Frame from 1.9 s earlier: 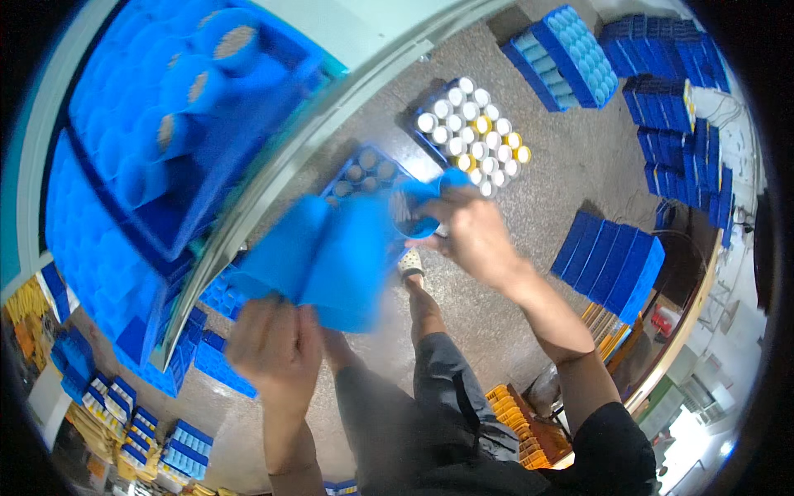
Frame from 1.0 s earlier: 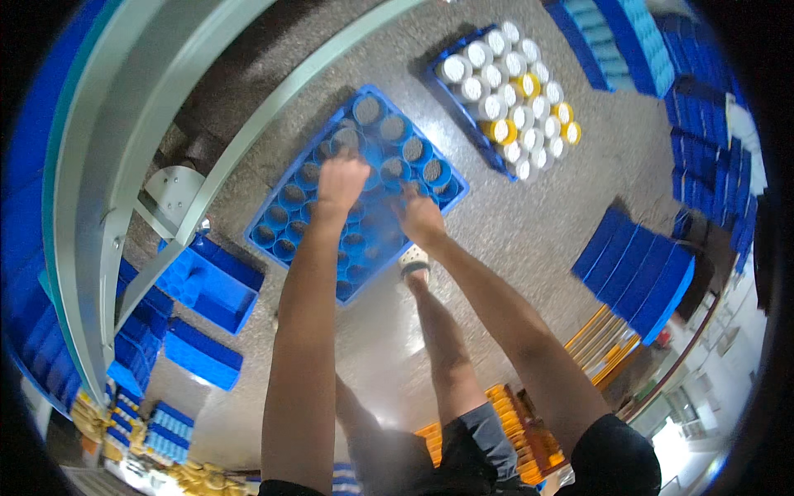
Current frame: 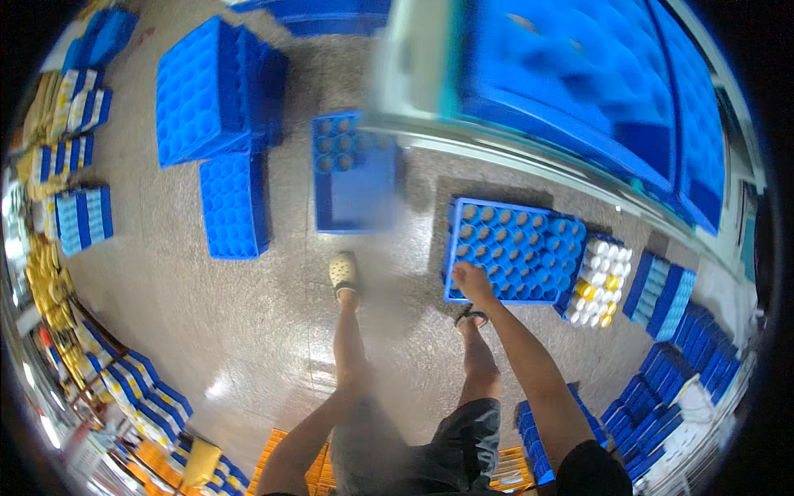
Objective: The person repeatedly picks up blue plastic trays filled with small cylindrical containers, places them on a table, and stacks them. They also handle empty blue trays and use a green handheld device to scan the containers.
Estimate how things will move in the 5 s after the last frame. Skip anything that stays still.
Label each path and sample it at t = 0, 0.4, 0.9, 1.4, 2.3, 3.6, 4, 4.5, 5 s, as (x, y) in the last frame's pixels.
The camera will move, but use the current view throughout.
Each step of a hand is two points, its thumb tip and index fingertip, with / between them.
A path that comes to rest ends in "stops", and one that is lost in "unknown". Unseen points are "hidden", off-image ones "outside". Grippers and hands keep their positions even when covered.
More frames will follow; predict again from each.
pair of filled blue cups: (334, 162) (333, 162) (387, 230) (548, 309) hidden hidden hidden hidden hidden
large bunch of filled blue cups: (574, 21) (574, 21) (574, 21) (574, 21) (574, 21) (516, 291) (513, 277) (506, 270) (502, 275)
left hand: (376, 378)/(373, 371) (335, 393)/(338, 383) (338, 387)/(342, 380) (380, 385)/(379, 378) (559, 58)/outside (496, 306)/(504, 281) (484, 292)/(501, 267) (480, 292)/(485, 271) (536, 289)/(534, 270)
right hand: (453, 275)/(455, 268) (344, 176)/(338, 168) (403, 242)/(398, 235) (538, 314)/(539, 313) (639, 244)/(651, 202) (519, 307)/(524, 288) (518, 290)/(521, 271) (519, 292)/(523, 271) (544, 329)/(550, 305)

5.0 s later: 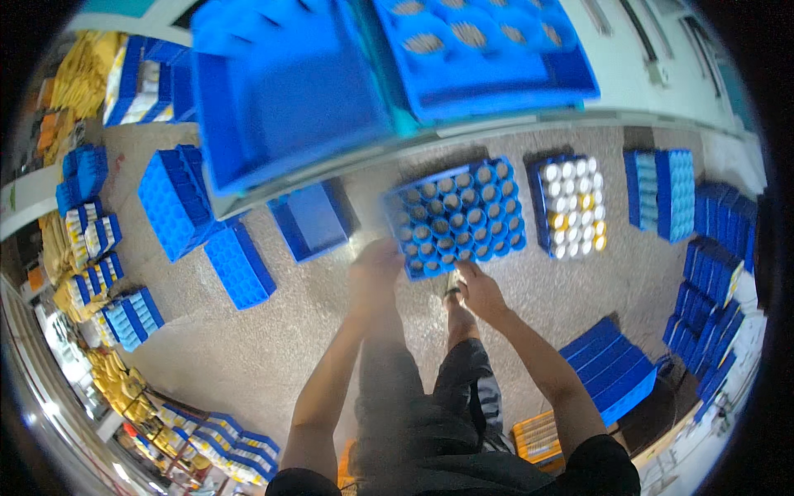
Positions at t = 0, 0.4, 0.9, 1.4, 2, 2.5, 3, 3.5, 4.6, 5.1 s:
bunch of filled blue cups: (230, 27) (230, 27) (233, 20) (340, 304) (413, 205) (419, 196) (419, 196) hidden hidden hidden
bunch of filled blue cups: (301, 12) (301, 12) outside (486, 266) (458, 194) (467, 178) (467, 178) hidden hidden hidden
large bunch of filled blue cups: (478, 25) (478, 25) (478, 25) (478, 25) (478, 25) (478, 25) outside (588, 64) (495, 236) (534, 182)
left hand: (395, 258)/(388, 243) (212, 34)/(203, 20) (236, 25)/(236, 13) (312, 315)/(321, 294) (418, 215)/(415, 205) (466, 226)/(463, 207) (452, 24)/outside (545, 168)/(587, 64) (481, 261)/(478, 231) (419, 61)/(404, 36)
right hand: (462, 283)/(457, 260) (295, 10)/outside outside (505, 275)/(487, 266) (462, 206)/(458, 198) (487, 206)/(488, 184) (512, 21)/outside (649, 157)/(668, 86) (506, 237)/(503, 220) (562, 157)/(561, 136)

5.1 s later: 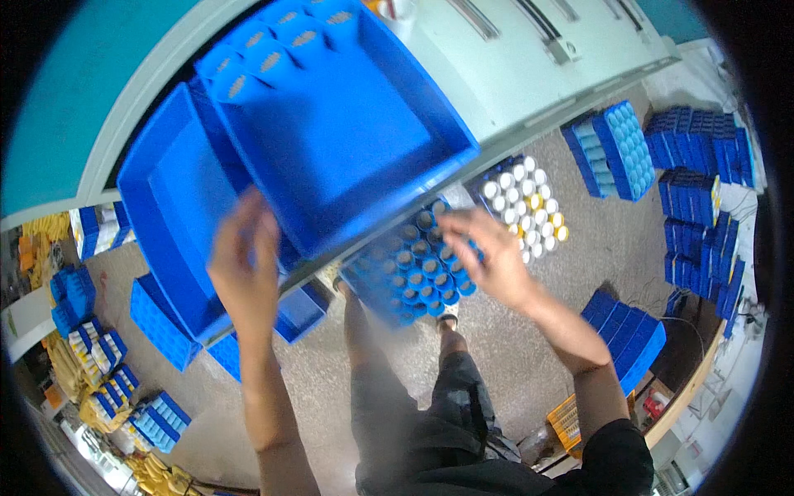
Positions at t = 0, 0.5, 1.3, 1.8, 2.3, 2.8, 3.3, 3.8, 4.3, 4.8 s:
bunch of filled blue cups: (246, 64) (251, 57) (386, 292) (397, 251) hidden hidden hidden hidden hidden hidden
bunch of filled blue cups: (314, 25) (312, 17) (481, 253) (441, 224) hidden hidden hidden hidden hidden hidden
blue plastic tray: (186, 211) (186, 211) (186, 211) (186, 211) (186, 211) (195, 224) (504, 448) (590, 449) (592, 488) (584, 489)
blue plastic tray: (337, 124) (337, 124) (337, 124) (337, 124) (337, 124) (368, 169) (538, 468) outside outside outside
left hand: (283, 225)/(266, 199) (262, 61)/(260, 49) (395, 307)/(391, 298) (408, 263)/(403, 253) (344, 317)/(333, 300) (199, 286)/(213, 281) (434, 489)/(438, 481) (571, 460)/(571, 451) (593, 487)/(593, 483) (595, 488)/(591, 482)
right hand: (449, 236)/(442, 218) (318, 25)/(306, 15) (490, 264)/(481, 256) (444, 238)/(439, 226) (407, 228)/(407, 205) (432, 272)/(428, 284) (499, 493)/(494, 489) outside outside (613, 474)/(615, 475)

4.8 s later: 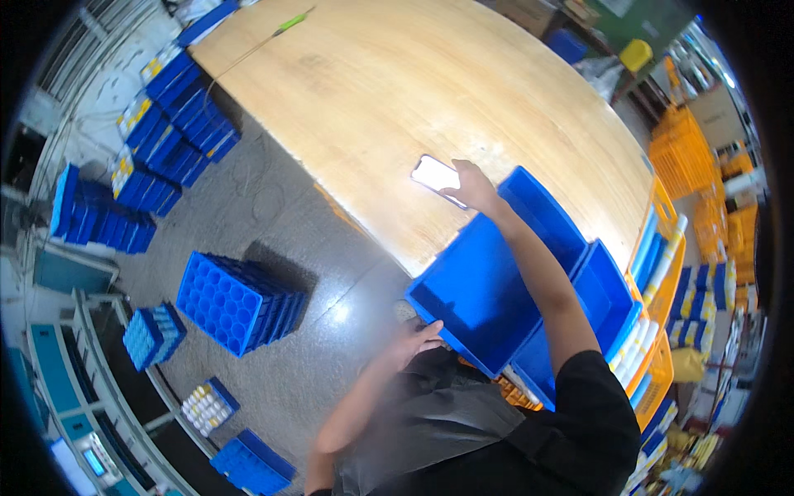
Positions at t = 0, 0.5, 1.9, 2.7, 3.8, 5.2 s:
smartphone: (440, 180) (413, 177) hidden hidden hidden hidden
left hand: (432, 322)/(429, 319) (336, 471)/(340, 467) (350, 491)/(352, 486) outside outside outside
right hand: (448, 192)/(459, 167) (410, 187)/(423, 163) (241, 420)/(244, 418) outside outside outside

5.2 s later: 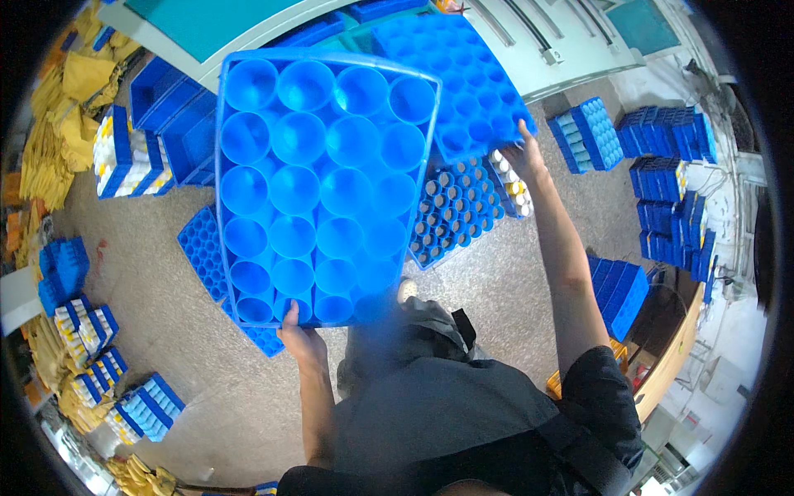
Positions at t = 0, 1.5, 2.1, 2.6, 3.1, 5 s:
blue tray of empty cups: (323, 188) (355, 185) (326, 102) (326, 102) (326, 102) hidden
blue tray of empty cups: (457, 84) (432, 57) (432, 57) (432, 57) (432, 57) hidden
left hand: (293, 304)/(283, 291) (362, 249)/(367, 246) (388, 277)/(385, 282) (447, 250)/(448, 256) (483, 207)/(481, 213) (576, 406)/(576, 401)
right hand: (523, 119)/(506, 126) (517, 327)/(514, 323) (518, 299)/(512, 298) (552, 60)/(555, 45) outside (540, 455)/(538, 455)

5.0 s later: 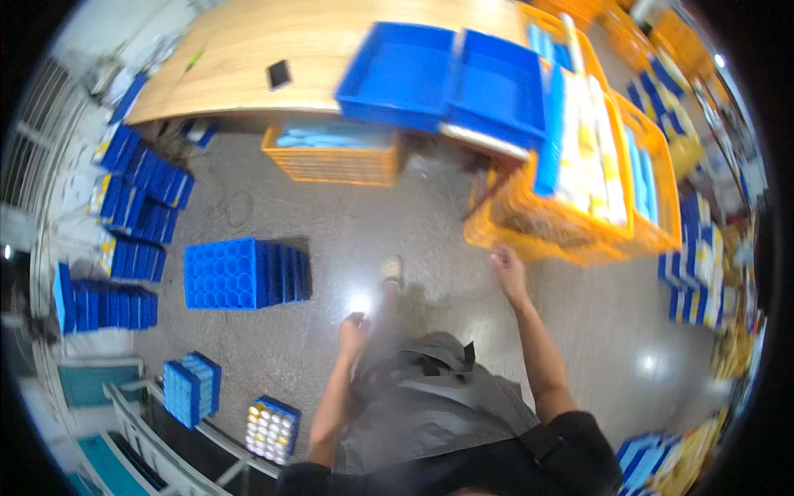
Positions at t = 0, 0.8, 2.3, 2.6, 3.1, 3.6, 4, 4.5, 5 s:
blue plastic tray: (499, 91) (485, 78) (449, 71) (467, 36) stops
long stack of light blue cups: (546, 45) (546, 45) (527, 32) outside outside (472, 1) outside outside (382, 9)
long stack of light blue cups: hidden hidden (549, 36) (549, 36) (549, 36) hidden hidden hidden outside
left hand: (377, 316)/(372, 311) (442, 102)/(424, 93) (413, 79)/(387, 80) (420, 34)/(397, 22) outside (480, 17)/(469, 22) (472, 22)/(451, 29) (465, 20)/(433, 25) (401, 52)/(365, 49)
right hand: (500, 261)/(502, 253) (522, 112)/(533, 102) (519, 50)/(526, 61) (534, 32)/(540, 35) (515, 41)/(521, 30) (511, 11)/(510, 10) (515, 11)/(513, 17) (527, 24)/(526, 29) (546, 20)/(554, 17)

